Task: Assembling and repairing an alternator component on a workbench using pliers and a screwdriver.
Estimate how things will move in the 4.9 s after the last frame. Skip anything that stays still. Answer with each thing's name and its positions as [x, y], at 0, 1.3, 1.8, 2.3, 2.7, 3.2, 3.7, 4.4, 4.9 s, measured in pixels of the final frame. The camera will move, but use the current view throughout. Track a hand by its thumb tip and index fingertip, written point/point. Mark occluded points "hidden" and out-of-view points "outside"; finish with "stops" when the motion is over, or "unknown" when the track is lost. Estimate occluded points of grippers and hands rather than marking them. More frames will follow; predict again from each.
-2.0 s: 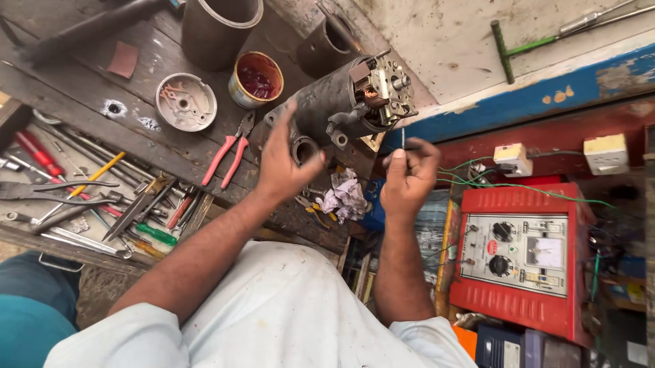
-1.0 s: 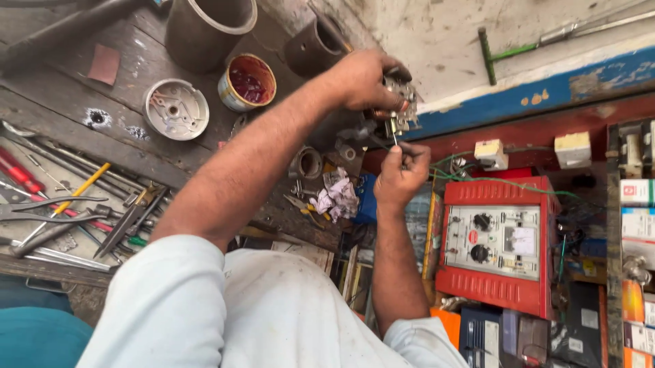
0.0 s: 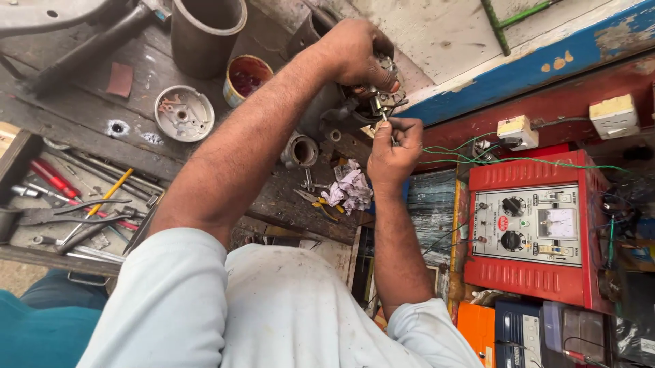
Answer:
dark cylindrical motor assembly with metal brush plate: [338, 107] [347, 114] [353, 111] [351, 114] [354, 116] [352, 122] [357, 121] [352, 119] [357, 121]
small thin metal screwdriver: [388, 125] [382, 132] [401, 143] [410, 143] [411, 143] [414, 148] [414, 144] [418, 143] [418, 141]
left hand: [391, 90]/[383, 49] [382, 93]/[381, 48] [405, 100]/[404, 72] [412, 102]/[406, 74] [412, 102]/[407, 76] [413, 107]/[405, 83] [417, 100]/[401, 76] [416, 102]/[398, 74] [421, 105]/[404, 82]
right hand: [386, 123]/[391, 124] [381, 133]/[386, 130] [400, 144]/[406, 142] [408, 145]/[412, 146] [412, 145]/[416, 144] [416, 151]/[420, 149] [414, 148]/[418, 145] [420, 147]/[423, 147] [420, 147]/[423, 146]

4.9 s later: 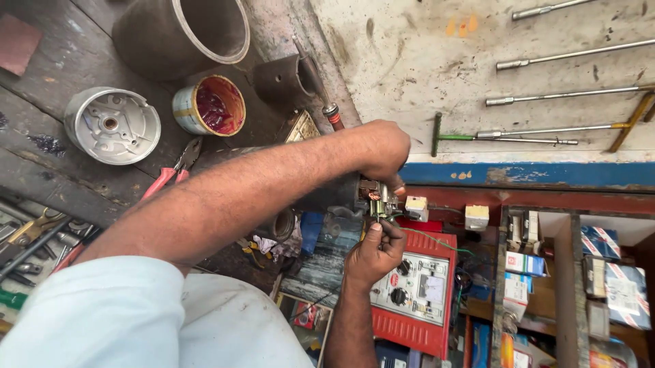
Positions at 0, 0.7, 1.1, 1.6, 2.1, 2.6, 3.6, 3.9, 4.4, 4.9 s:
dark cylindrical motor assembly with metal brush plate: [333, 191] [346, 192] [353, 197] [356, 199] [352, 200] [351, 197] [329, 195] [327, 193] [332, 194] [332, 190]
small thin metal screwdriver: [379, 221] [367, 213] [382, 215] [381, 214] [369, 220] [357, 227] [364, 228] [367, 227] [368, 227] [363, 225]
left hand: [396, 197]/[382, 169] [369, 210]/[381, 165] [360, 201]/[378, 170] [361, 202]/[393, 167] [355, 209]/[383, 168] [378, 199]/[389, 164] [377, 197]/[388, 174] [377, 195]/[388, 172] [379, 194]/[388, 168] [390, 192]/[388, 162]
right hand: [379, 227]/[382, 226] [366, 213]/[372, 212] [378, 209]/[383, 192] [373, 204]/[379, 192] [370, 208]/[373, 198] [353, 232]/[359, 229] [363, 230]/[366, 231] stops

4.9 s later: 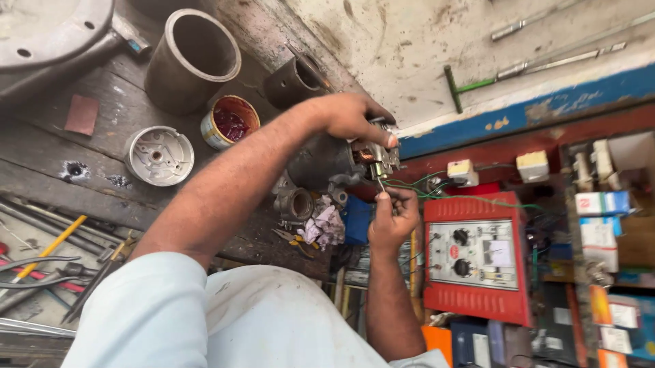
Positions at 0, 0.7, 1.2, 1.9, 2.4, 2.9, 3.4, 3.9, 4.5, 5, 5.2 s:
dark cylindrical motor assembly with metal brush plate: [338, 158] [314, 150] [285, 150] [278, 135] [268, 143] [275, 153] [316, 189] [305, 189] [292, 191] [286, 192] [285, 193]
small thin metal screwdriver: [383, 189] hidden hidden hidden [338, 141] [342, 209] [348, 210] [339, 213] [340, 208] [335, 202] [337, 202]
left hand: [390, 144]/[391, 120] [302, 223]/[248, 186] [244, 197]/[213, 179] [238, 101]/[237, 115] [239, 85]/[229, 105] [234, 92]/[230, 110] [356, 164]/[356, 134] [345, 172]/[344, 142] [344, 172]/[332, 141] stops
right hand: [388, 194]/[392, 192] [372, 148]/[368, 134] [323, 124]/[309, 114] [349, 163]/[345, 143] [352, 153]/[325, 141] [344, 215]/[349, 205] [345, 209]/[355, 204] [339, 212]/[350, 207] [338, 208]/[348, 205] stops

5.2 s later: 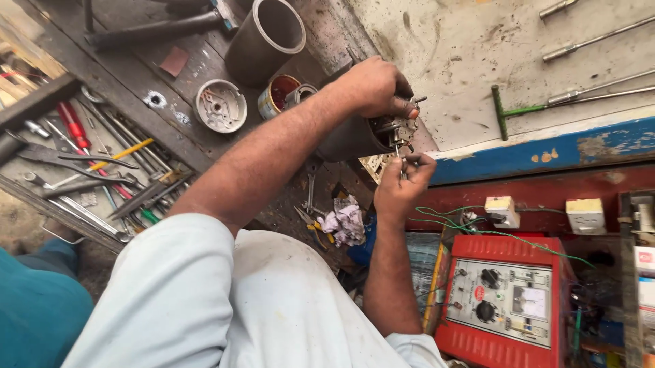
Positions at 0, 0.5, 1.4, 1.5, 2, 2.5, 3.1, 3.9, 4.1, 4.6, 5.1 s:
dark cylindrical motor assembly with metal brush plate: [354, 135] [353, 130] [350, 145] [348, 140] [349, 136] [348, 132] [347, 132] [349, 119] [349, 112] [348, 105] [346, 105]
small thin metal screwdriver: [399, 156] [401, 148] [408, 157] [404, 148] [407, 145] [408, 140] [410, 140] [417, 129] [418, 126] [423, 119] [443, 123]
left hand: [415, 119]/[405, 96] [418, 113]/[403, 98] [403, 117]/[390, 87] [402, 113]/[388, 82] [404, 111]/[390, 81] [407, 109]/[389, 81] [413, 108]/[392, 77] [308, 149]/[267, 134] [309, 125]/[265, 116] [345, 46]/[348, 71] [345, 62]/[346, 75]
right hand: [398, 161]/[409, 158] [402, 157]/[413, 153] [407, 159]/[415, 156] [408, 157]/[414, 152] [411, 149]/[413, 145] [409, 146]/[410, 136] [418, 153]/[421, 149] [432, 67]/[366, 75] [438, 72]/[373, 71] [446, 141]/[409, 111] [438, 129]/[425, 116]

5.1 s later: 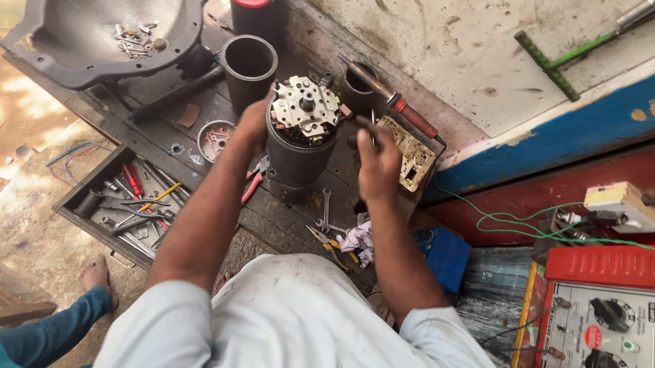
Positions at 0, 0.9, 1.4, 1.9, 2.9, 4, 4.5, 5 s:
dark cylindrical motor assembly with metal brush plate: [301, 133] [294, 137] [297, 141] [295, 143] [302, 145] stops
small thin metal screwdriver: [372, 125] [346, 79] [354, 88] [350, 101] hidden hidden hidden [346, 109]
left hand: [281, 97]/[295, 106] [300, 135]/[301, 75] [306, 134]/[302, 76] [307, 136]/[301, 74] [309, 138]/[303, 77] [301, 145]/[298, 69] [300, 148]/[298, 71] [309, 141]/[301, 63]
right hand: [361, 133]/[357, 122] [334, 96]/[335, 99] [336, 111]/[335, 98] [335, 119]/[337, 106] [324, 131]/[319, 119] [322, 140]/[319, 122] [322, 145]/[321, 132] [326, 130]/[325, 125]

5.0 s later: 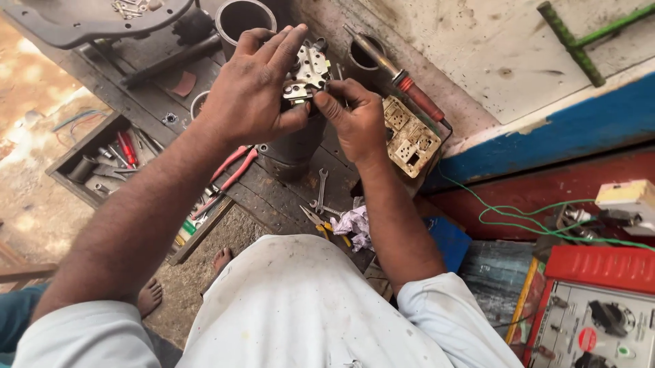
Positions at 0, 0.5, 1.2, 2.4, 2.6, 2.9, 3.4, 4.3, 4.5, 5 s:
dark cylindrical motor assembly with metal brush plate: [297, 118] [282, 120] [296, 119] [282, 101] [281, 103] [282, 98] [280, 101] [288, 104] [289, 107] [292, 110]
small thin metal screwdriver: [341, 78] [340, 75] [339, 72] hidden hidden hidden hidden [354, 91] [356, 94] [361, 95]
left hand: [300, 110]/[294, 24] [296, 112]/[287, 28] [298, 114]/[300, 36] [303, 140]/[277, 103] [305, 138]/[287, 105] [299, 133]/[287, 104] [285, 115]/[283, 103] [286, 123]/[270, 100] [272, 89]/[251, 36] [289, 118]/[288, 61]
right hand: [319, 98]/[319, 95] [314, 107]/[319, 84] [308, 111]/[320, 103] [320, 109]/[312, 89] [317, 111]/[309, 92] [316, 119]/[320, 105] [303, 109]/[305, 96] [320, 113]/[331, 99] [325, 113]/[332, 95] [329, 117]/[338, 98]

